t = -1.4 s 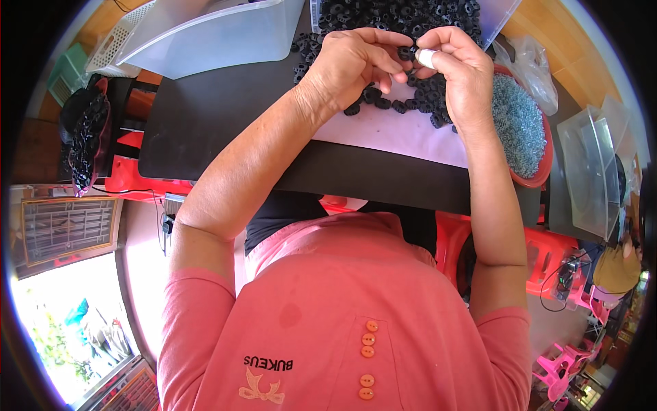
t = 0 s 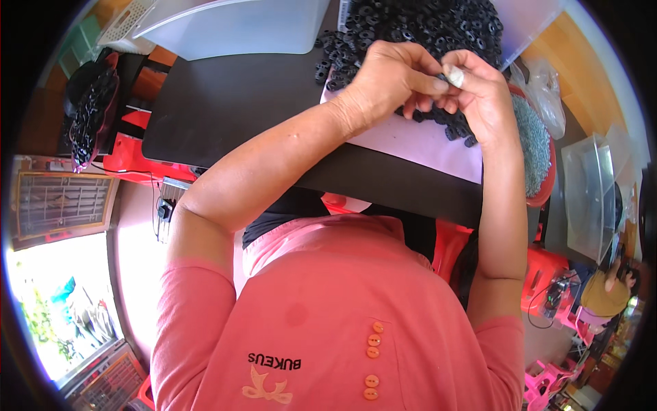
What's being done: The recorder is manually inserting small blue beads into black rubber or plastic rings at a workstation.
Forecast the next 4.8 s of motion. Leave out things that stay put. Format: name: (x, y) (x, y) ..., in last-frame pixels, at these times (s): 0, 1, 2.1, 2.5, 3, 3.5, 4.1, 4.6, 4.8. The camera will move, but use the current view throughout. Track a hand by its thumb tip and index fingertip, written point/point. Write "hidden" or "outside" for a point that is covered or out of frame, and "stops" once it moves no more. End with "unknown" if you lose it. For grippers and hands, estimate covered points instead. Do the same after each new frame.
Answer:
black plastic ring piece: (442, 79) (449, 173) (450, 176) (451, 175) (450, 173) (437, 70) (431, 71) stops
black plastic ring piece: hidden hidden hidden hidden (411, 60) (445, 64) (438, 63) stops
left hand: (444, 86)/(440, 81) (444, 182)/(440, 175) (443, 184)/(441, 177) (443, 183)/(442, 175) (443, 181)/(442, 173) (440, 78)/(435, 75) (435, 80)/(428, 75) stops
right hand: (449, 67)/(440, 64) (432, 76)/(414, 60) (401, 60)/(393, 57) (408, 64)/(400, 57) (422, 64)/(409, 54) (452, 67)/(445, 56) (446, 68)/(439, 57) stops

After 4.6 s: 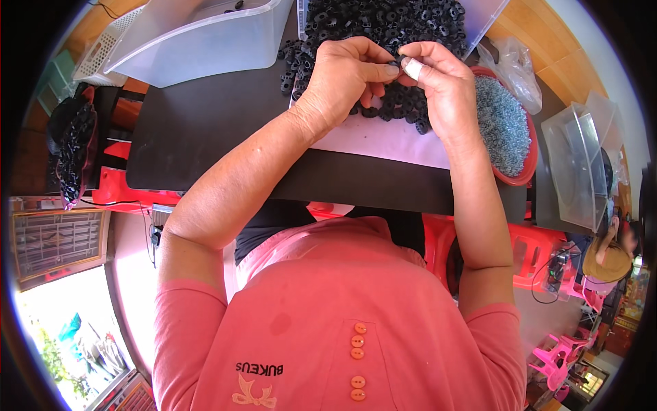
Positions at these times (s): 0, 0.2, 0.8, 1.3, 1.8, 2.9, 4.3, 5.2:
right hand: (410, 61)/(403, 51) (413, 64)/(405, 54) (413, 66)/(409, 48) (413, 71)/(406, 53) (410, 72)/(399, 57) (398, 77)/(389, 67) (397, 77)/(405, 65) (397, 91)/(386, 87)

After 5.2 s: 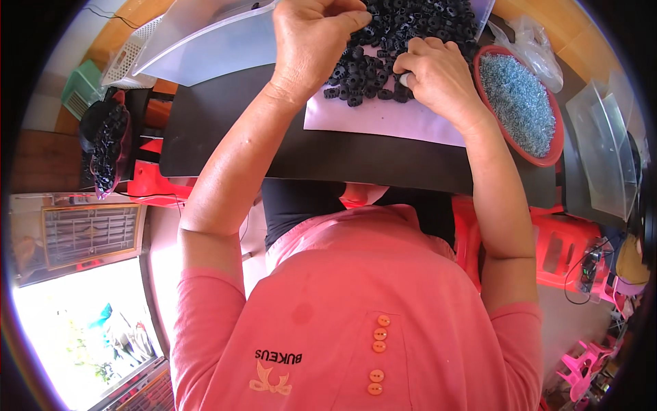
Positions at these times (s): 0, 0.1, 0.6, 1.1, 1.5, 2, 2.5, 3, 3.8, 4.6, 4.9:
black plastic ring piece: hidden hidden hidden hidden (394, 68) (413, 111) (423, 121) (418, 114) (415, 101) (415, 90) hidden
left hand: (359, 10)/(359, 9) (370, 22)/(372, 22) (393, 45)/(393, 41) (366, 32)/(370, 35) (400, 79)/(404, 72) (407, 117)/(416, 107) (414, 124)/(417, 119) (412, 121)/(411, 113) (414, 108)/(412, 100) (414, 101)/(412, 91) (426, 102)/(424, 89)
right hand: (413, 75)/(402, 71) (411, 74)/(399, 71) (401, 52)/(400, 42) (417, 77)/(406, 68) (538, 101)/(531, 88) (558, 102)/(558, 94) (555, 97)/(553, 86) (546, 114)/(541, 102) (545, 101)/(545, 92) (547, 103)/(543, 91) (553, 107)/(551, 96)

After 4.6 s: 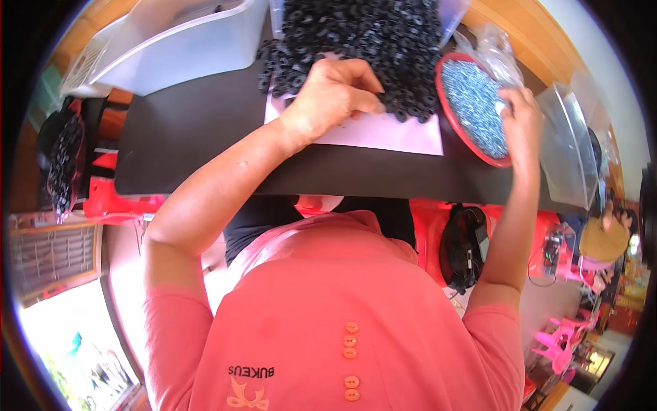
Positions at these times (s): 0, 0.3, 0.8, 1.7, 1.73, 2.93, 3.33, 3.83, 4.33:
black plastic ring piece: (381, 99) hidden hidden (389, 93) (388, 93) (395, 128) hidden hidden hidden
left hand: (380, 110)/(377, 100) (391, 111)/(389, 98) (383, 108)/(380, 96) (388, 99)/(386, 94) (388, 99)/(385, 94) (392, 137)/(391, 126) (391, 103)/(388, 98) (326, 31)/(332, 35) (328, 33)/(333, 37)
right hand: (508, 109)/(505, 97) (514, 112)/(512, 102) (517, 101)/(519, 95) (404, 96)/(402, 90) (403, 97)/(400, 90) (359, 49)/(362, 48) (375, 40)/(373, 36) (316, 83)/(314, 78) (307, 80)/(315, 81)

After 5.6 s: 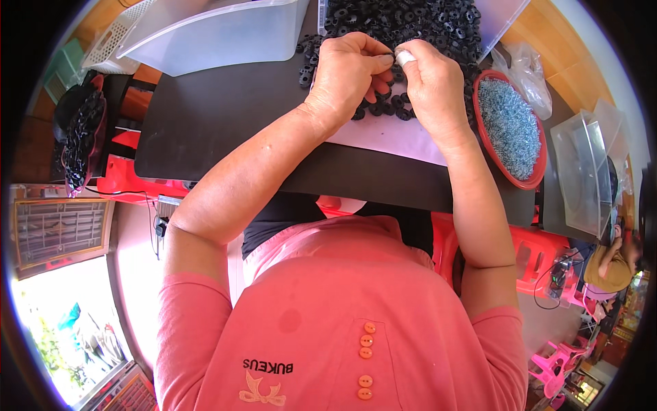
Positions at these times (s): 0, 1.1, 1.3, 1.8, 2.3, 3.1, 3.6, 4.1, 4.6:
black plastic ring piece: hidden hidden hidden hidden hidden hidden (413, 99) (424, 96) (429, 110)
left hand: (390, 58)/(389, 59) (393, 67)/(392, 65) (393, 71)/(390, 67) (388, 53)/(386, 53) (396, 50)/(393, 58) (378, 72)/(377, 68) (411, 103)/(409, 97) (426, 99)/(423, 96) (427, 115)/(428, 110)
right hand: (404, 57)/(401, 56) (412, 62)/(398, 46) (406, 66)/(395, 53) (401, 56)/(401, 29) (397, 62)/(408, 55) (393, 118)/(390, 111) (422, 90)/(428, 81) (527, 113)/(524, 100) (540, 116)/(540, 110)

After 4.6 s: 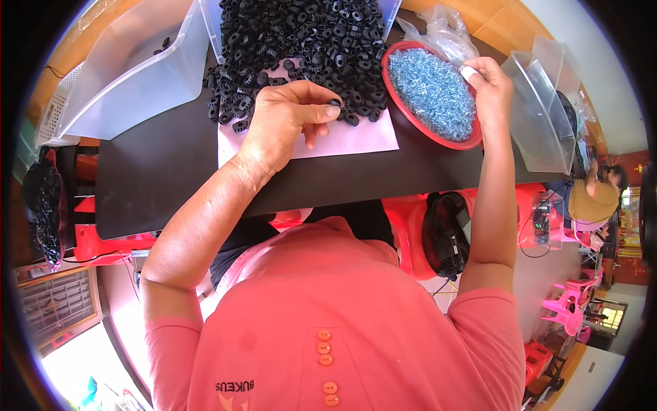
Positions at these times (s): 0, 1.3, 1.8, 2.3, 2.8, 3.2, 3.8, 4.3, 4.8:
small blue metal spring: hidden hidden hidden hidden hidden (456, 74) (406, 78) (343, 89) (339, 90)
right hand: (466, 71)/(465, 64) (445, 88)/(438, 79) (436, 94)/(425, 84) (440, 91)/(428, 83) (456, 82)/(451, 71) (460, 80)/(457, 70) (417, 77)/(412, 65) (350, 88)/(346, 80) (346, 94)/(347, 82)

